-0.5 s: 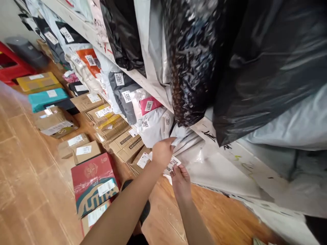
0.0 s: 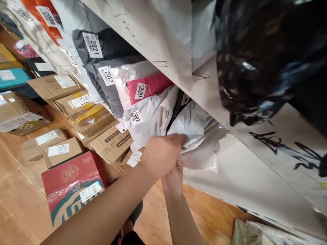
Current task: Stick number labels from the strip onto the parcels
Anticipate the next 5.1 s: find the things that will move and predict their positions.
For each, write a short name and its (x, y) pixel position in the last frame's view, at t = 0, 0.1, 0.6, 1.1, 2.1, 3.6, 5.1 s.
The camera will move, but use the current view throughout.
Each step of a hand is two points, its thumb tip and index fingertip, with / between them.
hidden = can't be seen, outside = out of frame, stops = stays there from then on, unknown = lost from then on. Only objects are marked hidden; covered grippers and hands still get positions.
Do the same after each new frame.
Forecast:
strip of number labels: (162, 164) (160, 161) (148, 163) (155, 144) (155, 177) (173, 171) (164, 166)
light grey plastic mailer: (188, 124) (183, 121) (184, 119) (173, 125) (159, 121) stops
left hand: (172, 143)/(181, 138) (163, 132)/(170, 126) (164, 123)/(159, 133) (163, 113)/(159, 126) (156, 142)/(146, 154) (186, 139)/(190, 138) (187, 133)/(187, 134)

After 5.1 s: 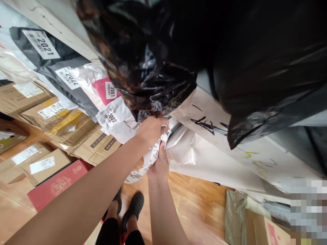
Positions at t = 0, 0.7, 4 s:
strip of number labels: (147, 161) (156, 159) (169, 159)
left hand: (165, 125)/(166, 127) (166, 134)/(170, 132) (173, 134)/(176, 135)
right hand: (163, 139)/(160, 135) (169, 148)/(169, 143) (180, 154)/(178, 148)

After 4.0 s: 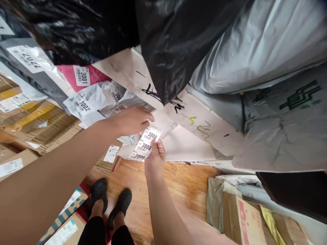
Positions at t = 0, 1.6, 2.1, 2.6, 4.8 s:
strip of number labels: (145, 145) (127, 176) (130, 234) outside outside
number label 3009: (146, 146) hidden hidden outside hidden
right hand: (154, 139)/(153, 135) (148, 138)/(137, 140) unknown

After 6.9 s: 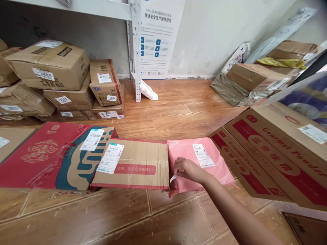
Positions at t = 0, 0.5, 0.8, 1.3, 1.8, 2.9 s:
strip of number labels: hidden hidden hidden (45, 242) (44, 223) outside
flat brown box with red stripe: (134, 164) (134, 164) (134, 164) (134, 164) (134, 164) (140, 158)
number label 3009: (173, 178) (169, 169) hidden hidden hidden hidden
number label 3010: hidden hidden hidden (42, 215) (60, 191) (101, 167)
right hand: (175, 173)/(176, 176) (169, 171)/(171, 167) (142, 193)/(142, 181) (32, 220)/(52, 207) (58, 182)/(71, 179) (102, 159)/(104, 162)

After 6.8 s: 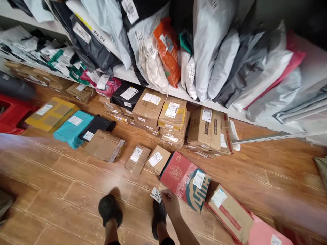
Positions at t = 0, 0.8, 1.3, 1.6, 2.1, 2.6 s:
strip of number labels: hidden hidden (128, 238) (133, 233) (126, 225) (122, 211)
number label 3011: (156, 195) (148, 179) (150, 176) hidden hidden hidden
right hand: (158, 192)/(159, 197) (150, 178)/(150, 180) (152, 176)/(152, 178) unknown

